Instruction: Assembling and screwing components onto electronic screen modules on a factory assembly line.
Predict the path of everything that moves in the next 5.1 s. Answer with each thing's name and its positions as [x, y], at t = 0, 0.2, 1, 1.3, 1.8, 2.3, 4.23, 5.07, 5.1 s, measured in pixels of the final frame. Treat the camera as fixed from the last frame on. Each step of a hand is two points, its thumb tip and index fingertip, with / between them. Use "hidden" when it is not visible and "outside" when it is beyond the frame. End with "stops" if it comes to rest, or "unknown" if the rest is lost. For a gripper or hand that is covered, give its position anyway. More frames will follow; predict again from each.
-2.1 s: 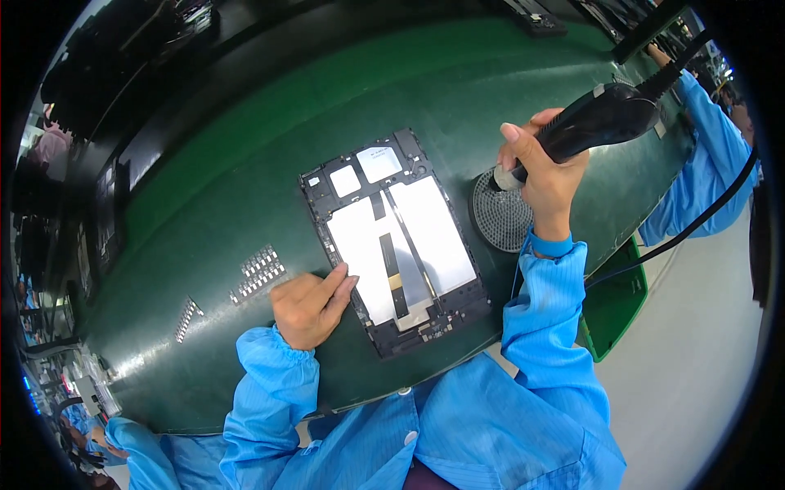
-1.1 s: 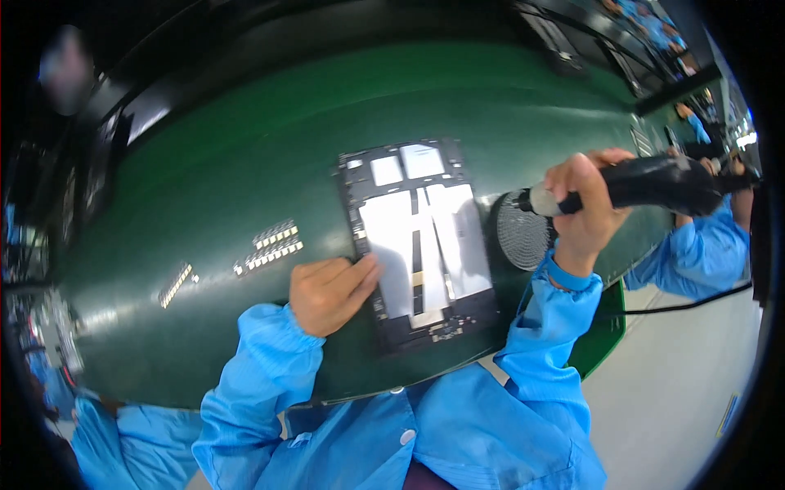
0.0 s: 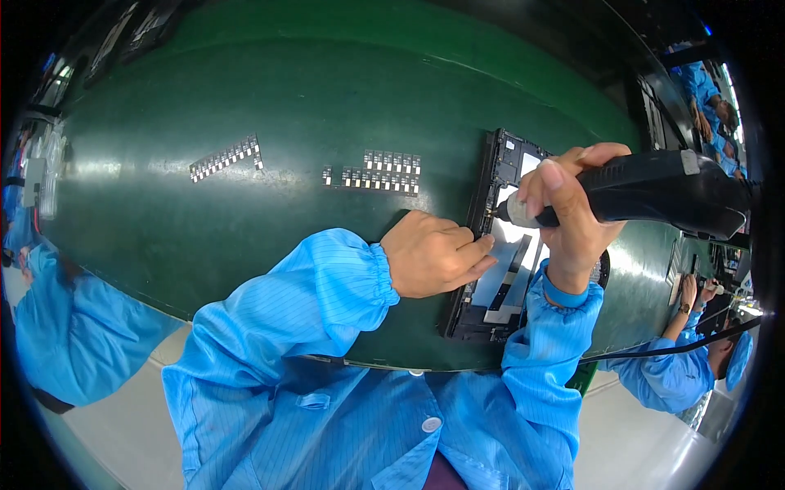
black electric screwdriver: [626, 192] [623, 206] [615, 201] [632, 199] [650, 203] [632, 189] [660, 243] stops
black and silver screen module: [509, 239] [509, 239] [509, 239] [509, 239] [520, 238] [474, 19] outside stops
left hand: [485, 261]/[488, 242] [484, 261]/[487, 242] [484, 258]/[485, 239] [483, 261]/[488, 236] [475, 328]/[498, 303] [433, 74]/[450, 47] [438, 210]/[428, 165] [457, 216]/[447, 169] [457, 216]/[447, 168]
right hand: [541, 167]/[584, 147] [528, 176]/[579, 156] [673, 257]/[610, 132] [684, 256]/[634, 131] [694, 257]/[655, 139] [671, 233]/[627, 144] [420, 320]/[420, 301] [393, 308]/[393, 288] [392, 307]/[392, 287]

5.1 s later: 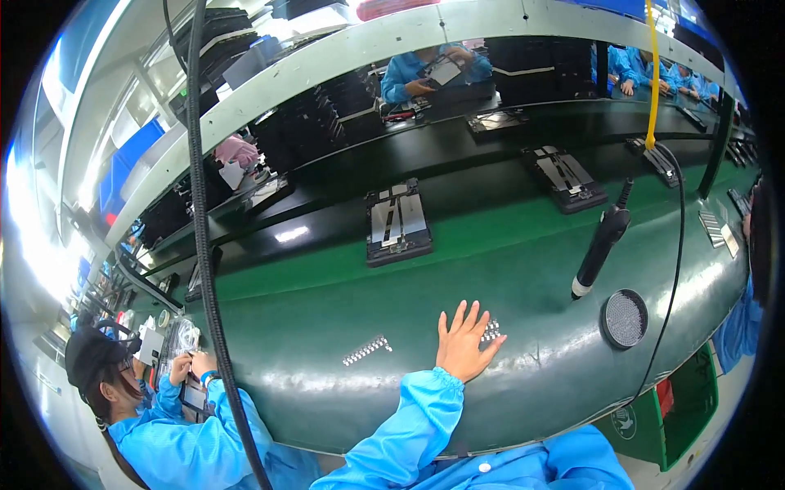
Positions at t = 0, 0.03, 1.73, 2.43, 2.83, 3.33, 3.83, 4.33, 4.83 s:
black electric screwdriver: [602, 249] [602, 249] [602, 249] [602, 249] [602, 249] [611, 263] [605, 275] [600, 276] [602, 261]
black and silver screen module: [565, 178] [565, 178] [565, 178] [565, 178] [565, 178] [565, 178] [565, 178] [534, 188] [559, 214]
double-row strip of small circuit boards: [488, 331] [488, 331] [499, 345] [488, 338] [481, 340] [469, 331] hidden hidden hidden
left hand: [502, 338]/[484, 313] [502, 338]/[484, 313] [504, 349]/[495, 330] [489, 346]/[474, 328] [474, 337]/[468, 330] [460, 316]/[458, 315] [498, 225]/[506, 223] [494, 235]/[495, 202] [522, 253]/[526, 227]
right hand: [497, 436]/[493, 421] [496, 436]/[492, 421] [573, 466]/[562, 452] [521, 332]/[522, 311] [625, 241]/[644, 217] [579, 283]/[590, 260] [567, 304]/[579, 279] [573, 309]/[582, 271] [575, 299]/[586, 276]

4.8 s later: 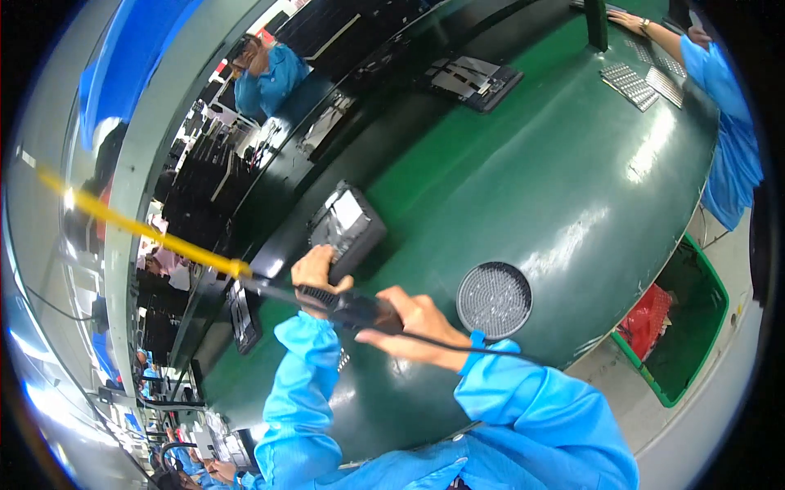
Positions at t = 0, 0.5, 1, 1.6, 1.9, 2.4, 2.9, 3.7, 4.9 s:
black electric screwdriver: [352, 311] [458, 275] [440, 264] [445, 258] [435, 269] [328, 348] [275, 339] [277, 334] [302, 312]
black and silver screen module: [346, 228] [394, 326] [410, 322] stops
left hand: [342, 275]/[331, 252] [425, 395]/[404, 369] [441, 396]/[430, 376] [401, 385]/[393, 381] [368, 368]/[364, 364] [367, 327]/[371, 325] [374, 318]/[374, 317] [372, 319]/[373, 318] [346, 349]/[336, 343]
right hand: [367, 337]/[379, 303] [459, 247]/[476, 228] [452, 244]/[465, 223] [449, 248]/[461, 229] [449, 248]/[461, 226] [383, 289]/[384, 255] [308, 316]/[304, 295] [309, 318]/[306, 300] [360, 256]/[364, 223]

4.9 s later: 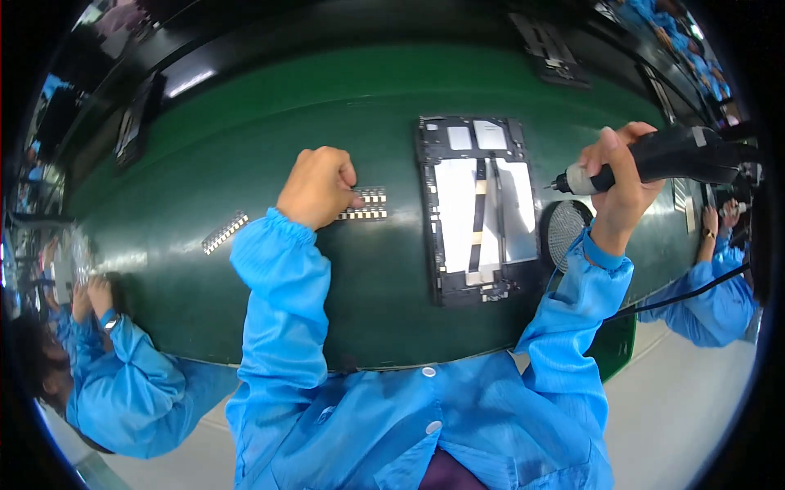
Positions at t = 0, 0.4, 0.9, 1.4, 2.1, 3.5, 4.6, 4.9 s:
black electric screwdriver: [644, 159] [646, 195] [641, 187] [640, 189] [541, 97] [609, 146] [618, 227] [605, 224]
black and silver screen module: [548, 49] [548, 49] [548, 49] [548, 49] [548, 49] [548, 49] [548, 49] [482, 24]
double-row strip of small circuit boards: [363, 205] [353, 211] [362, 211] [355, 211] hidden [331, 193] stops
left hand: [354, 199]/[346, 183] [342, 206]/[340, 187] [352, 222]/[348, 209] [363, 232]/[356, 220] [366, 223]/[358, 208] [433, 194]/[442, 169] [460, 99]/[448, 65] [443, 69]/[452, 25]
right hand: [606, 134]/[628, 119] [612, 170]/[629, 164] [599, 166]/[615, 162] [599, 168]/[615, 163] [462, 105]/[484, 75] [547, 111]/[579, 88] [567, 208]/[596, 192] [554, 212]/[574, 197]

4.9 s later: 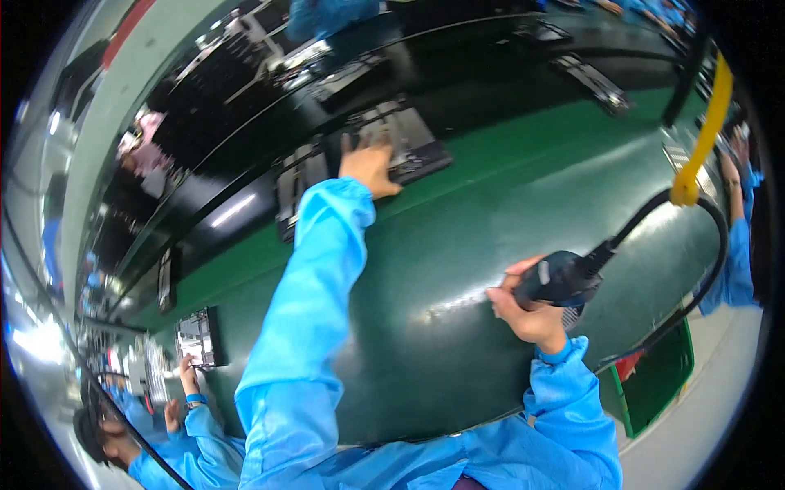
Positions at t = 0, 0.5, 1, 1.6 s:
black electric screwdriver: [552, 282] [635, 245] [621, 224] [613, 222]
black and silver screen module: [399, 141] [432, 221] [455, 288] [455, 295]
left hand: [397, 186]/[391, 143] [429, 290]/[433, 253] [467, 374]/[466, 352] [413, 324]/[412, 316]
right hand: [491, 291]/[507, 271] [578, 242]/[599, 223] [571, 226]/[586, 214] [567, 226]/[584, 211]

